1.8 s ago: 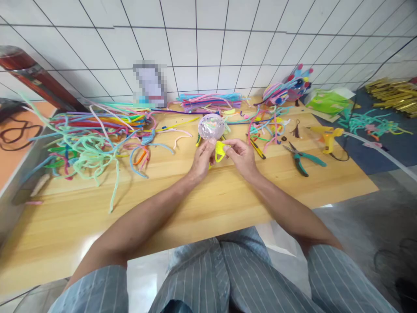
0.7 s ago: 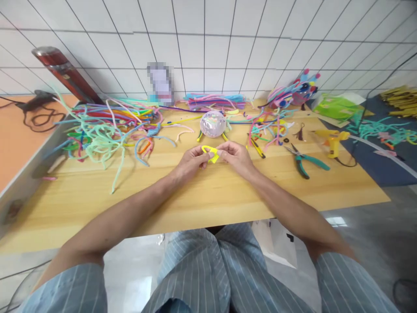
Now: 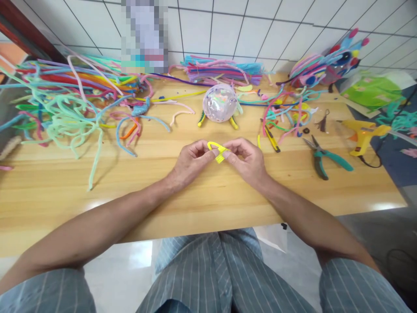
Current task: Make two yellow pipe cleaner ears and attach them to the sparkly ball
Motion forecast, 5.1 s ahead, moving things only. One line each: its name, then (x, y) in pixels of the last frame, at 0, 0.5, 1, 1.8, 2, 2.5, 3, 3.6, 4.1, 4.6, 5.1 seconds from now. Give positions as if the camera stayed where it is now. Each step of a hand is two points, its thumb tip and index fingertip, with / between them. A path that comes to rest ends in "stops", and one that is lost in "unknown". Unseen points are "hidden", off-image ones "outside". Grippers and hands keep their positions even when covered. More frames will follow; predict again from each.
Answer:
yellow pipe cleaner ear: (218, 150) (218, 153) (219, 156) (216, 157) (216, 156) (210, 151) (212, 150) (210, 144) (211, 145) stops
teal-handled pliers: (321, 154) (321, 154) (321, 154) (321, 154) (321, 154) (314, 154) (306, 155) (248, 150) (244, 154) (244, 156) (243, 158)
left hand: (227, 152)/(210, 157) (227, 159)/(215, 160) (222, 158)/(214, 162) (219, 157)/(219, 159) (218, 159)/(217, 162) (218, 149)/(208, 154) (219, 149)/(212, 154) (217, 144)/(210, 149) (218, 144)/(211, 149) (219, 146)/(213, 150) (220, 149)/(215, 152)
right hand: (220, 152)/(222, 150) (219, 153)/(225, 155) (221, 154)/(224, 155) (223, 158)/(224, 151) (228, 153)/(228, 144) unknown

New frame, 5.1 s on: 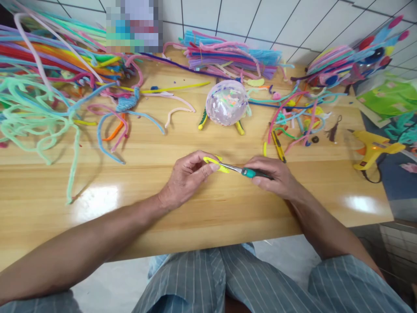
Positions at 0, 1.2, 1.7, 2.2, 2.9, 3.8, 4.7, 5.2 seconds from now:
teal-handled pliers: (248, 172) (249, 174) (251, 178) (255, 168) (271, 148) (318, 168) stops
left hand: (224, 169)/(218, 167) (226, 172)/(218, 169) (227, 173)/(219, 171) (227, 169)/(215, 167) (223, 161)/(213, 159) (223, 171)/(213, 158) (225, 172)/(217, 165) (220, 170)/(219, 167)
right hand: (248, 180)/(241, 172) (254, 179)/(247, 181) (255, 180)/(249, 187) (261, 173)/(249, 170) (269, 159)/(265, 140) (284, 169)/(287, 154) (223, 160)/(226, 160) (221, 172)/(224, 165)

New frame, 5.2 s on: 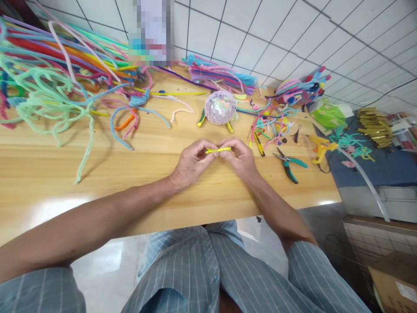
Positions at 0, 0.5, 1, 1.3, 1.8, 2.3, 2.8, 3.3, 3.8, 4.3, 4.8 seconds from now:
yellow pipe cleaner ear: (218, 150) (223, 151) (224, 155) (221, 151) (222, 150) (221, 151) (213, 160) (215, 174) (229, 151) (221, 156) (220, 156)
left hand: (217, 154)/(216, 153) (218, 153)/(224, 146) (223, 154)/(219, 156) (224, 153)/(216, 156) (220, 153)/(216, 153) (215, 147)/(214, 149) (208, 140)/(209, 146) (210, 142)/(210, 149) (225, 160)/(225, 156) (221, 153)/(213, 153) (225, 159)/(217, 155)
right hand: (219, 153)/(220, 151) (225, 147)/(223, 143) (224, 145)/(220, 147) (220, 154)/(223, 152) (218, 150)/(224, 152) (218, 151)/(221, 154) (218, 159)/(215, 162) (221, 173)/(214, 172) (222, 156)/(228, 156) (263, 168)/(270, 156) (285, 172)/(290, 158)

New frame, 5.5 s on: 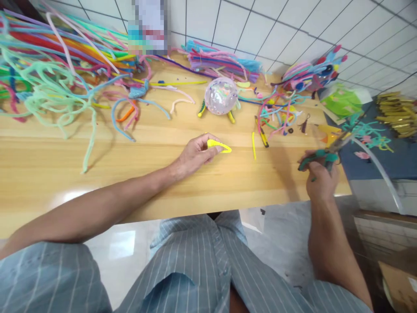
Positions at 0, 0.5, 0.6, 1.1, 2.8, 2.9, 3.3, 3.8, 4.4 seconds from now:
yellow pipe cleaner ear: (219, 146) (217, 144) (216, 143) (221, 151) hidden hidden (216, 154) (205, 148) (206, 151)
teal-handled pliers: (326, 156) (366, 128) (411, 148) (307, 152) (364, 229) (327, 205) (244, 155) (235, 151) (233, 153)
right hand: (306, 162)/(304, 155) (336, 140)/(358, 129) (373, 157)/(405, 149) (295, 164)/(297, 154) (367, 252)/(331, 221) (321, 219)/(305, 198) (250, 164)/(243, 149) (237, 155)/(233, 144) (234, 156)/(233, 147)

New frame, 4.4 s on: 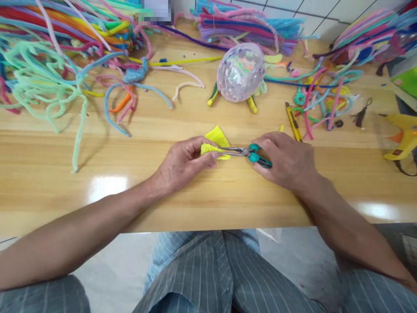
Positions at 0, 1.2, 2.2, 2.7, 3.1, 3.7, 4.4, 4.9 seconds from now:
teal-handled pliers: (251, 153) (251, 153) (250, 155) (250, 156) (249, 155) (353, 158) (359, 165) (359, 165)
left hand: (225, 154)/(218, 155) (226, 156)/(216, 157) (227, 157)/(218, 159) (224, 156)/(218, 160) (224, 156)/(217, 158) (224, 157)/(213, 155) (217, 151)/(205, 148) (207, 142)/(204, 143)
right hand: (253, 157)/(251, 146) (253, 154)/(251, 146) (253, 157)/(251, 151) (253, 159)/(250, 152) (251, 160)/(248, 147) (338, 159)/(343, 151) (222, 164)/(230, 124) (199, 154)/(216, 140)

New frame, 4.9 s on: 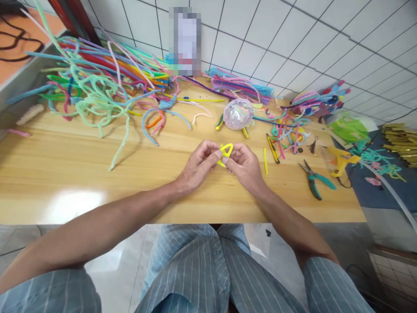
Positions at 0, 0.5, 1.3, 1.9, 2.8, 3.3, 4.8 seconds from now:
left hand: (225, 151)/(218, 153) (227, 154)/(218, 156) (228, 156)/(220, 158) (230, 158)/(220, 160) (231, 157)/(222, 157) (228, 154)/(219, 156) (235, 163)/(220, 157)
right hand: (218, 159)/(225, 152) (220, 160)/(228, 154) (222, 160)/(229, 160) (222, 158)/(231, 159) (223, 158)/(229, 160) (227, 156)/(228, 159) (224, 158)/(226, 158)

